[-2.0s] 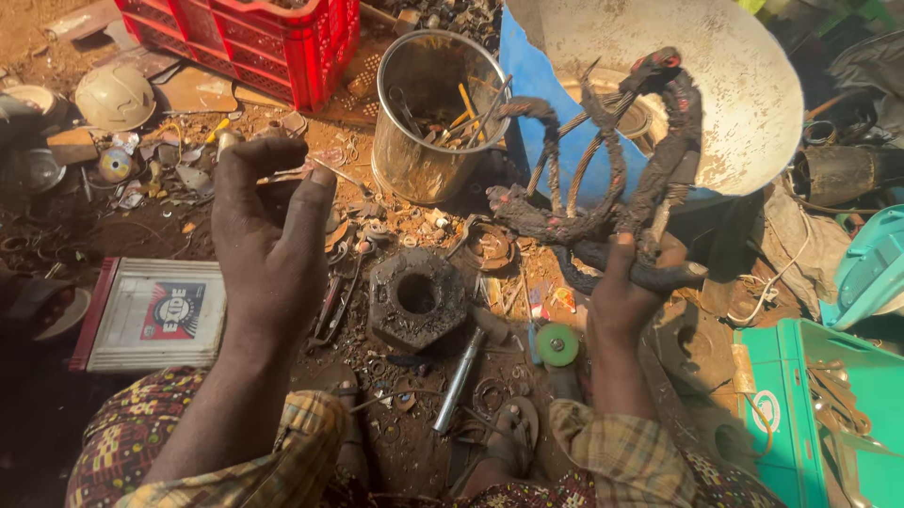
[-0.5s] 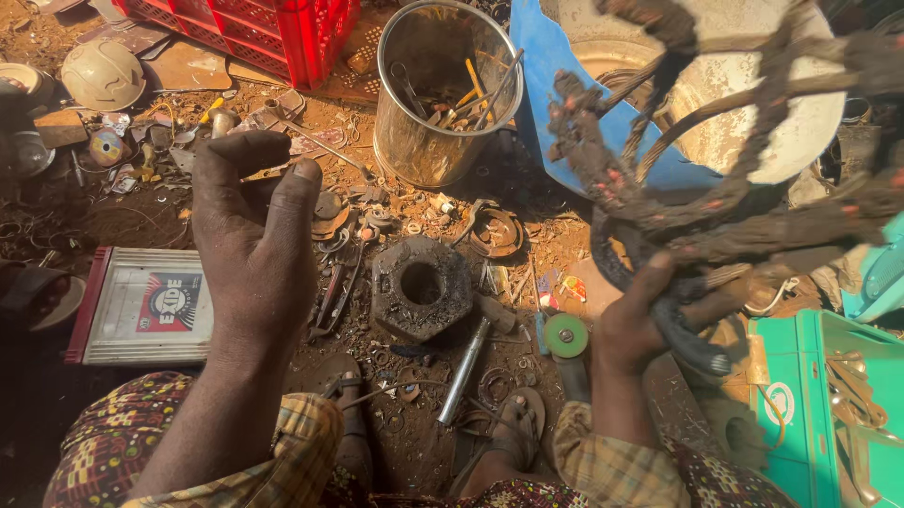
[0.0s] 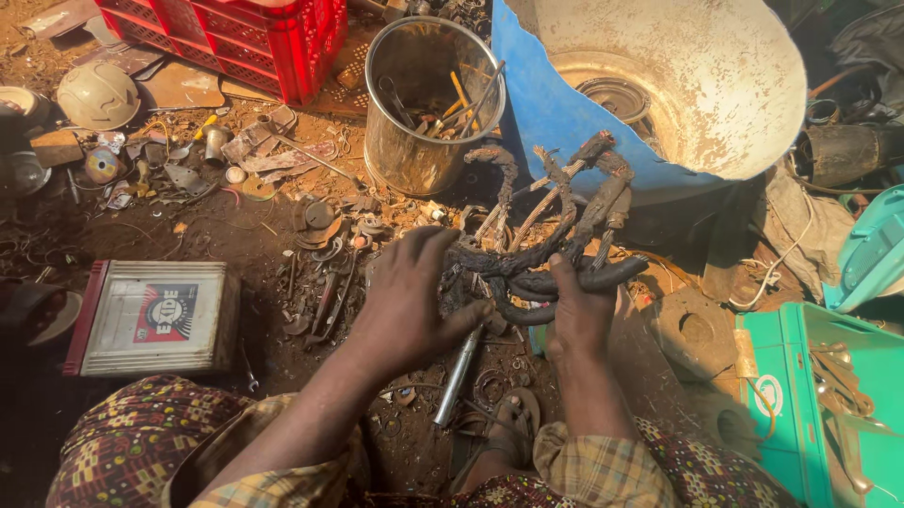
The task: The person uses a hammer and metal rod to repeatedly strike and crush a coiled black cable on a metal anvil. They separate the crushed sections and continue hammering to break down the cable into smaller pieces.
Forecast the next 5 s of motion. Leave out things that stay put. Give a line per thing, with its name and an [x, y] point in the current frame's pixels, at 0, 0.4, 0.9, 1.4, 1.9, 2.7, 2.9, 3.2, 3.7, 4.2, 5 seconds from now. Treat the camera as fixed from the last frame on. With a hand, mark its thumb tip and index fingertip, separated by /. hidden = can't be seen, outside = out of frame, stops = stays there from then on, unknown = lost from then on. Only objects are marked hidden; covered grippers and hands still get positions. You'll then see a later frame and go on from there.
coiled burnt black cable bundle: [544, 240] [529, 251] [457, 278] [455, 273] [454, 276] [406, 261] [412, 247] [430, 233] [436, 227] [405, 211] [414, 237]
short length of stranded cable: hidden hidden hidden hidden hidden [476, 278] [506, 267] [556, 256] [549, 256] [555, 253] [599, 223]
left hand: [476, 305]/[445, 230] [517, 315]/[498, 269] [491, 299]/[457, 284] [498, 290]/[462, 286] [500, 276]/[466, 291] [363, 203]/[417, 191] [358, 210]/[437, 208] [353, 243]/[408, 246] [435, 259]/[446, 275] [425, 261]/[386, 237] [415, 287]/[384, 245]
right hand: [560, 261]/[573, 249] [542, 288]/[548, 272] [497, 333]/[501, 286] [503, 327]/[507, 282] [501, 321]/[505, 285] [459, 369]/[456, 358] [485, 356]/[479, 349] [515, 350]/[512, 323] [487, 349]/[495, 329] [544, 349]/[544, 340] [601, 330]/[600, 319]

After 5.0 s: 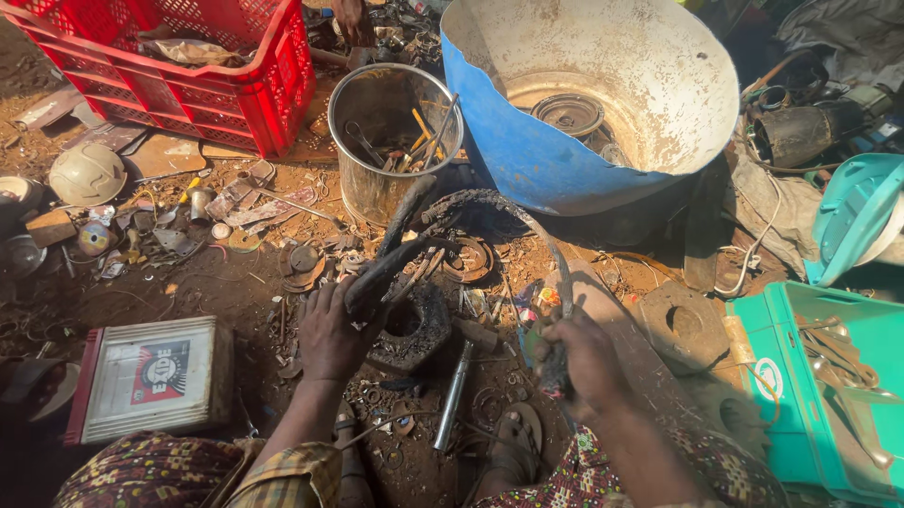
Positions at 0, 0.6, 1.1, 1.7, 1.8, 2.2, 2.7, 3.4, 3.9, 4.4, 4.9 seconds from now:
coiled burnt black cable bundle: [388, 268] [430, 277] [453, 273] [443, 303] [443, 290] [397, 236] [379, 276] [343, 266] stops
short length of stranded cable: [540, 233] [562, 151] [405, 268] [542, 174] [620, 180] [562, 245] [598, 182] [445, 297] [410, 304] [387, 313] [407, 305]
hammer with steel handle: [458, 384] [458, 384] [458, 384] [458, 384] [458, 384] [458, 384] [458, 384] [458, 384] [466, 377] [469, 380] [511, 340]
left hand: [386, 314]/[351, 279] [402, 308]/[397, 278] [426, 307]/[433, 285] [398, 330]/[416, 299] [403, 329]/[406, 288] [363, 263]/[373, 265] [368, 299]/[334, 287] [440, 342]/[451, 355] [399, 365]/[408, 382] [377, 361]/[381, 381] [383, 374]/[385, 392]
right hand: [556, 332]/[554, 322] [604, 261]/[615, 246] [487, 325]/[484, 295] [596, 277]/[598, 269] [685, 275]/[677, 270] [535, 381]/[536, 370] [637, 298]/[650, 284] [447, 377]/[457, 348] [462, 387]/[482, 378] [454, 399]/[473, 390] [489, 346]/[490, 354]

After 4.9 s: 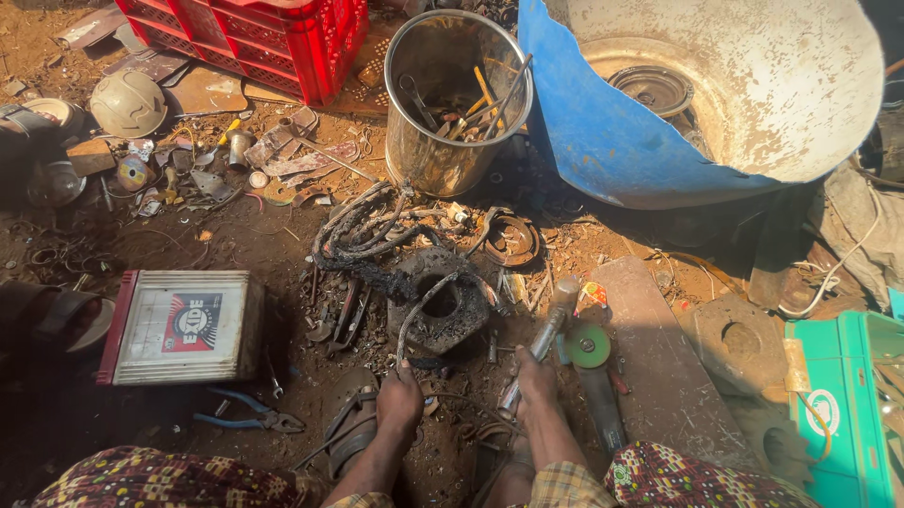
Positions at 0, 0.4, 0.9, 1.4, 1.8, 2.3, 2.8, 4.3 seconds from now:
hammer with steel handle: [544, 339] [787, 129] [504, 274] [523, 255] [605, 162] [476, 318] [788, 156] [781, 118]
right hand: [520, 343]/[519, 351] [692, 188]/[699, 169] [494, 303]/[506, 294] [499, 293]/[515, 281] [557, 244]/[575, 225] [468, 347]/[479, 334] [635, 177]/[642, 188] [658, 192]/[681, 173]

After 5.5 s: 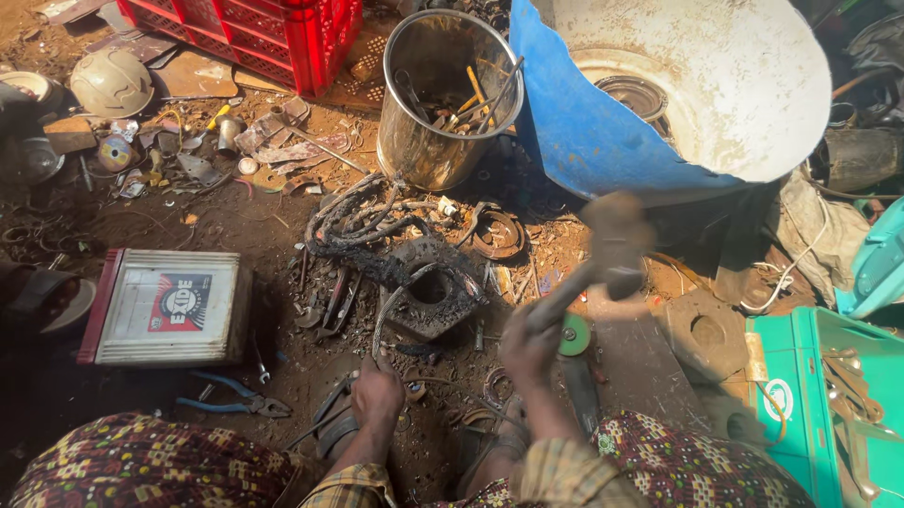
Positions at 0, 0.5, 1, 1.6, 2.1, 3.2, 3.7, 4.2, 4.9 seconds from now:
short length of stranded cable: [407, 284] [394, 285] [395, 296] [396, 284] [410, 277] [441, 279] [476, 244] [483, 255] [499, 221]
hammer with steel handle: [582, 279] [769, 148] [465, 321] [646, 154] [526, 239] [497, 323] [481, 368] stops
left hand: [381, 353]/[374, 361] [375, 355]/[367, 362] [380, 355]/[368, 355] [378, 350]/[371, 356] [382, 346]/[377, 351] [401, 330]/[388, 343] [397, 303]/[372, 319] [393, 307]/[375, 332] [387, 291]/[375, 312]
right hand: [523, 310]/[552, 295] [613, 238]/[621, 247] [464, 373]/[476, 351] [548, 195]/[566, 188] [503, 285]/[511, 283] [480, 359]/[494, 358] [580, 286]/[568, 281] [554, 296]/[574, 265] [626, 258]/[624, 257]

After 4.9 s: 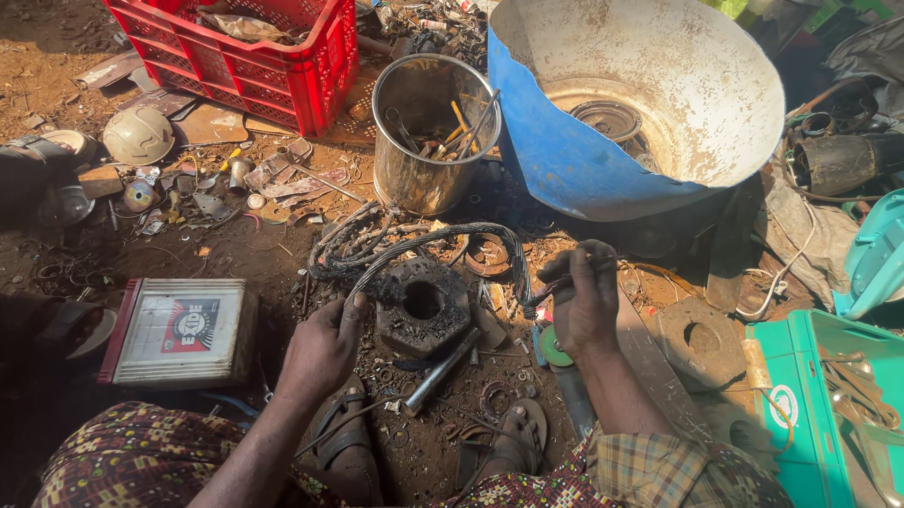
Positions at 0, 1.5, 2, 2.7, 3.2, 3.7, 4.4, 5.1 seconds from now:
short length of stranded cable: [459, 230] [450, 233] [409, 258] [380, 265] [455, 300] [457, 304] [439, 268] [473, 290]
left hand: [360, 297]/[355, 320] [455, 312]/[434, 277] [455, 309]/[468, 310] [426, 286]/[452, 294] [495, 361]/[492, 358] [467, 343]/[452, 322] [429, 313]/[442, 318] [419, 333]/[417, 334]
right hand: [577, 257]/[578, 256] [498, 306]/[495, 316] [473, 325]/[461, 337] [470, 354]/[454, 333] [505, 310]/[498, 316] [487, 329]/[482, 321] [494, 331]/[494, 310] [550, 282]/[545, 283]

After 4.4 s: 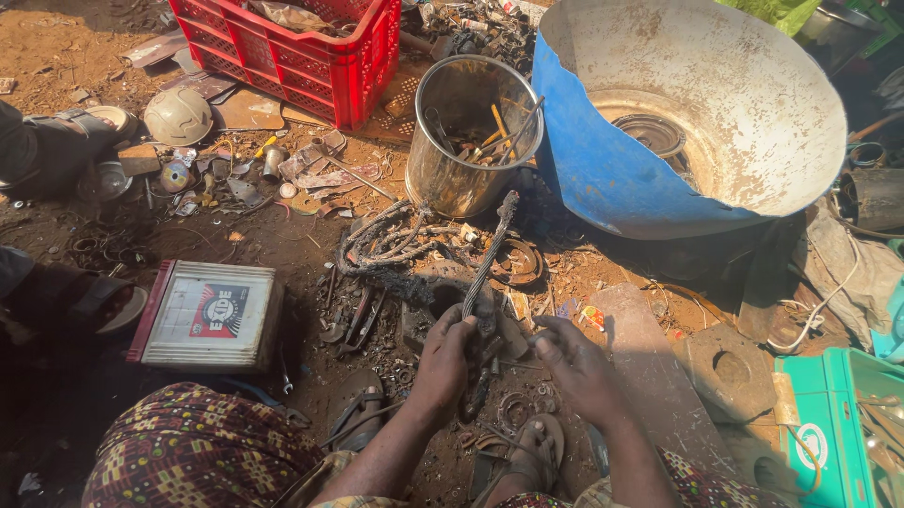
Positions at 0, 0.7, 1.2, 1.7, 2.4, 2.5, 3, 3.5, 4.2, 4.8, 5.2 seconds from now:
short length of stranded cable: [483, 271] [508, 295] [438, 311] [439, 305] [439, 313] [440, 315] [446, 320] [443, 315] stops
hammer with steel handle: [506, 339] [506, 339] [469, 347] [489, 341] [616, 57] [564, 50] [545, 174] [503, 300] [531, 287] [587, 257] [559, 265]
left hand: [470, 317]/[482, 323] [452, 334]/[447, 334] [399, 347]/[395, 360] [395, 334]/[393, 353] [399, 349]/[393, 360] [400, 350]/[394, 362] [405, 349]/[400, 363] [403, 345]/[397, 352] [398, 347]/[390, 352] [396, 346]/[383, 356] [397, 340]/[386, 347]
right hand: [537, 341]/[534, 318] [589, 293]/[582, 293] [458, 385]/[463, 359] [470, 364]/[479, 365] [727, 152]/[737, 136] [652, 189]/[671, 178] [539, 271]/[551, 263] [496, 332]/[514, 315] [510, 332]/[524, 325] [536, 304]/[552, 296] [521, 312]/[531, 312]

